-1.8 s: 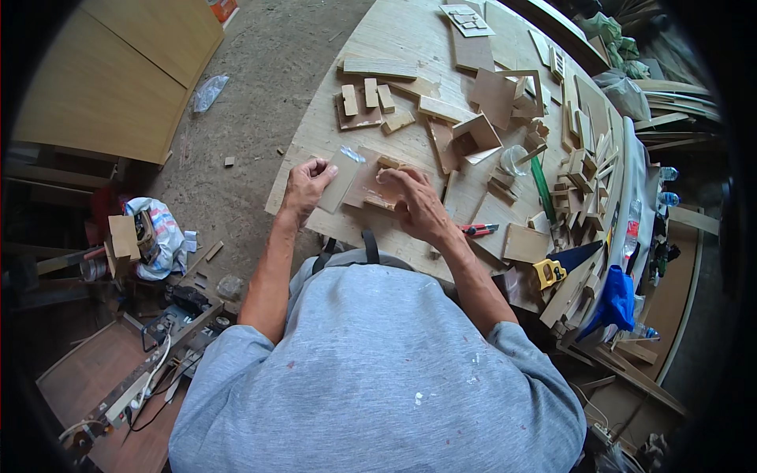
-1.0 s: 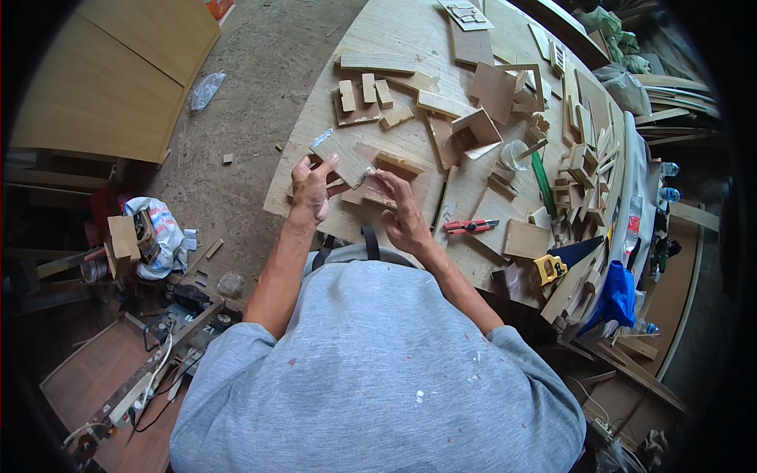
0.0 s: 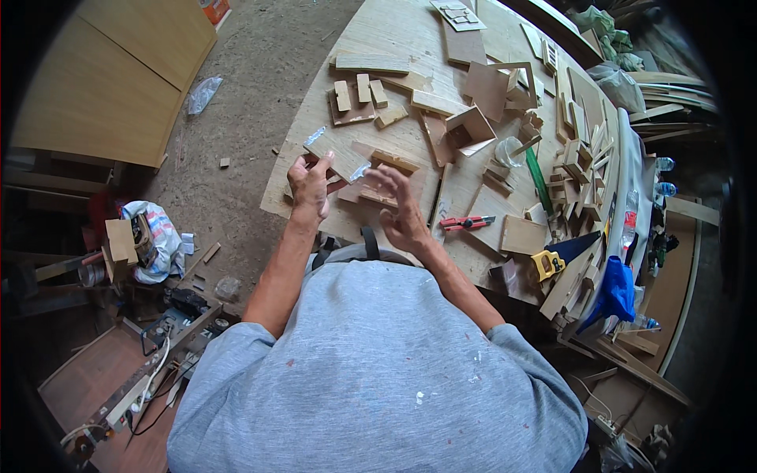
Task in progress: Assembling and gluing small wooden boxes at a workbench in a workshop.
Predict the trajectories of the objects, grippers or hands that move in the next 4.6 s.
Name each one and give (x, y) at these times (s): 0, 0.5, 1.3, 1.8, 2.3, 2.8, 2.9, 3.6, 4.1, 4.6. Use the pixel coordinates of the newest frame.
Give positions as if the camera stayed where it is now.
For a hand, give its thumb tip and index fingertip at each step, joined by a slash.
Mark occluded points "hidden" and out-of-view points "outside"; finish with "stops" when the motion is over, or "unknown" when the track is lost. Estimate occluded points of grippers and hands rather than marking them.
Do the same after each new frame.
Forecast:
rectangular plywood panel with glued edges: (337, 155) (345, 161) (347, 166) (371, 177) (369, 170) (308, 192) (307, 195) (330, 195) (321, 207) (322, 204)
left hand: (330, 153)/(326, 151) (335, 159)/(337, 160) (336, 165)/(338, 164) (360, 173)/(372, 166) (361, 165)/(362, 156) (302, 188)/(301, 183) (299, 192)/(298, 187) (322, 197)/(325, 187) (312, 205)/(326, 201) (313, 203)/(328, 197)
right hand: (388, 218)/(381, 170) (389, 220)/(377, 177) (393, 222)/(416, 170) (400, 210)/(407, 153) (492, 171)/(502, 154) (497, 160)/(498, 151) (498, 161)/(499, 151) (448, 202)/(444, 178) (336, 217)/(342, 181) (334, 223)/(344, 184)

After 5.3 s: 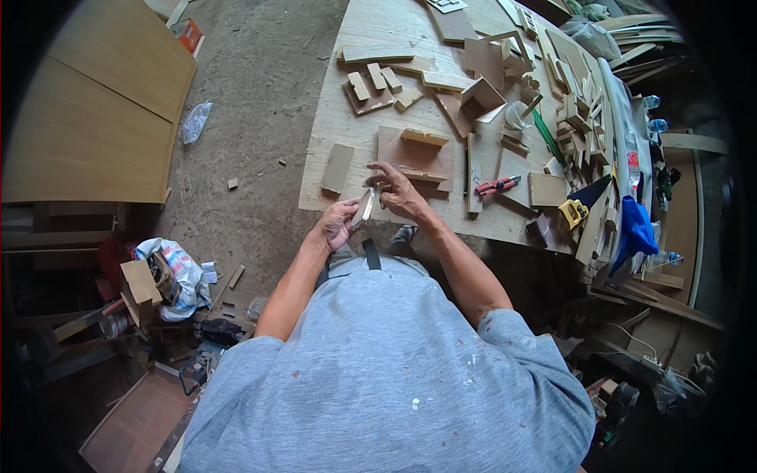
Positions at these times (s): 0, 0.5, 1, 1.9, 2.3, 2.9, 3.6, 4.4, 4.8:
right hand: (386, 196)/(370, 164) (389, 207)/(379, 169) (384, 226)/(379, 180) (392, 231)/(382, 185) (389, 229)/(382, 182) (391, 218)/(387, 175) (399, 201)/(405, 161) (386, 209)/(374, 177) (392, 199)/(398, 155)

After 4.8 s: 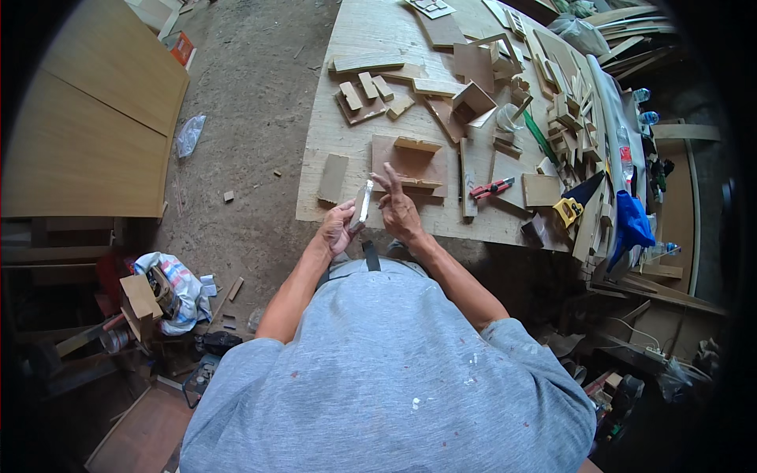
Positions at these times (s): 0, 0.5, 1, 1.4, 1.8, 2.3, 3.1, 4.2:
rectangular plywood panel with glued edges: (362, 205) (359, 202) (361, 198) (380, 162) (383, 162) stops
left hand: (354, 206)/(363, 197) (350, 204)/(360, 195) (357, 196)/(357, 188) (381, 160)/(370, 158) (387, 160)/(377, 158) (393, 153)/(378, 154) (390, 153)/(380, 150) (383, 189)/(374, 172)
right hand: (388, 207)/(393, 164) (388, 212)/(382, 169) (400, 208)/(407, 161) (455, 205)/(473, 169) (468, 209)/(486, 177) (462, 192)/(471, 168) (417, 155)/(406, 126) (415, 193)/(409, 171)

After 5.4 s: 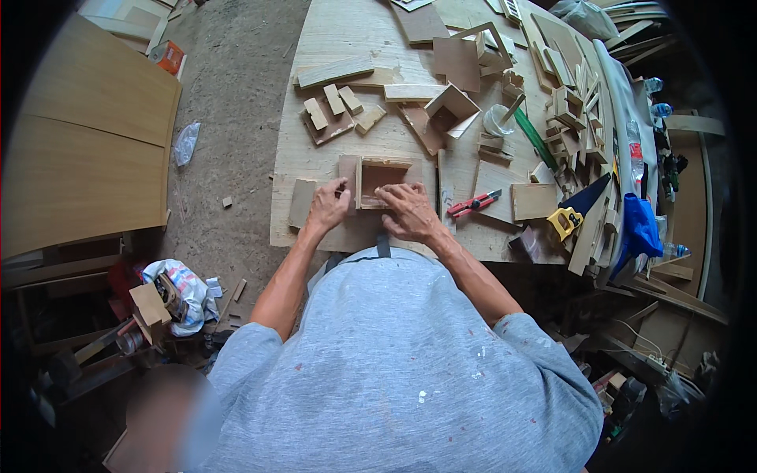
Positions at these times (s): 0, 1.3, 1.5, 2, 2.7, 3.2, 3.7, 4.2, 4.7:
left hand: (348, 193)/(346, 179) (361, 180)/(354, 164) (355, 184)/(346, 176) (358, 192)/(355, 188) (361, 191)/(358, 190) (358, 172)/(350, 159) (364, 175)/(359, 157) (364, 176)/(369, 161) (363, 178)/(369, 162)
right hand: (390, 212)/(381, 191) (389, 171)/(380, 147) (386, 205)/(382, 184) (382, 213)/(375, 206) (382, 212)/(377, 203) (388, 167)/(383, 149) (388, 169)/(378, 160) stops

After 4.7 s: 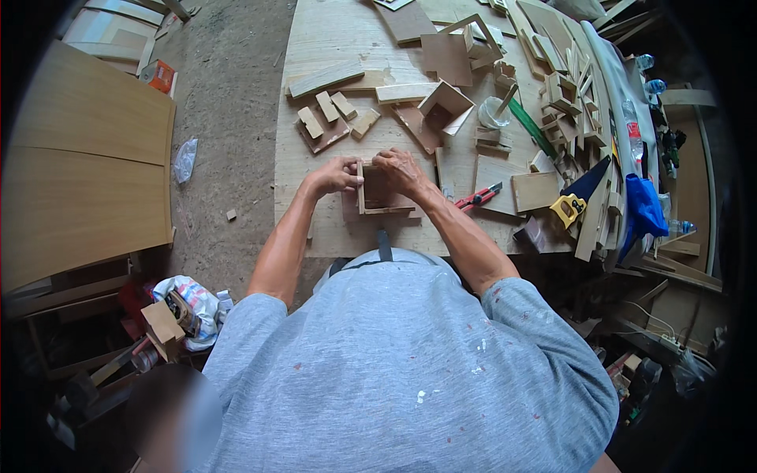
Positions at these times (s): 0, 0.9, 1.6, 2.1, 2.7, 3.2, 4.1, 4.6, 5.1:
small plywood side panel: (388, 210) (388, 210) (388, 210) (388, 210) (381, 207) (380, 206) (388, 212) (394, 215) (425, 182)
left hand: (363, 183)/(367, 166) (363, 182)/(362, 159) (336, 197)/(330, 187) (345, 206)/(344, 199) (361, 218)/(360, 196) (360, 218)/(355, 197) (372, 207)/(378, 202) (375, 209)/(385, 202) (370, 154)/(377, 154)
right hand: (385, 174)/(376, 166) (382, 171)/(372, 160) (421, 201)/(421, 181) (398, 218)/(392, 196) (392, 213)/(386, 205) (392, 211)/(386, 204) (403, 214)/(399, 204) (406, 213)/(403, 202) (438, 188)/(435, 178)

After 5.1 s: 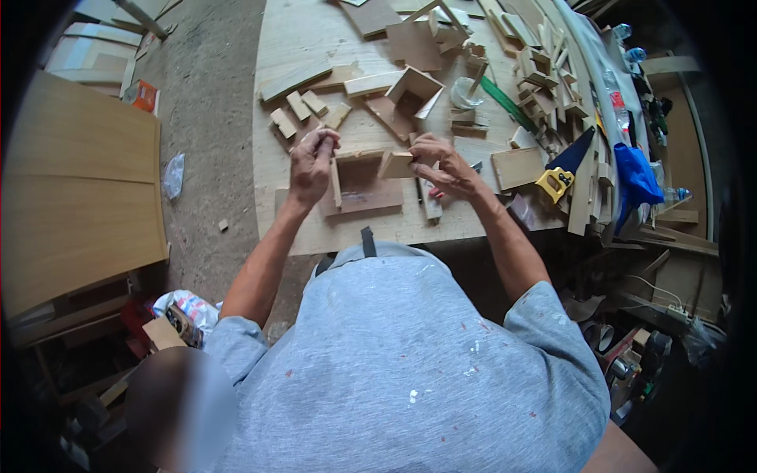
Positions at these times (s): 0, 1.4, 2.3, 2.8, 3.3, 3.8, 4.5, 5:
small plywood side panel: (397, 166) (399, 192) (384, 237) (383, 235) (383, 233) (385, 234) (392, 211) (399, 181)
red utility knife: (455, 181) (455, 181) (417, 253) (402, 253) (404, 258) (404, 257) (458, 206) (475, 204)
left hand: (340, 144)/(347, 144) (395, 201)/(394, 193) (376, 241)/(379, 236) (377, 238)/(377, 236) (373, 237)/(374, 233) (375, 236)/(378, 234) (391, 215)/(390, 203) (391, 188)/(388, 179)
right hand: (412, 171)/(408, 161) (460, 179)/(468, 180) (409, 252)/(411, 249) (393, 258)/(401, 254) (393, 265)/(400, 257) (393, 256)/(400, 251) (453, 203)/(459, 198) (457, 105)/(462, 95)

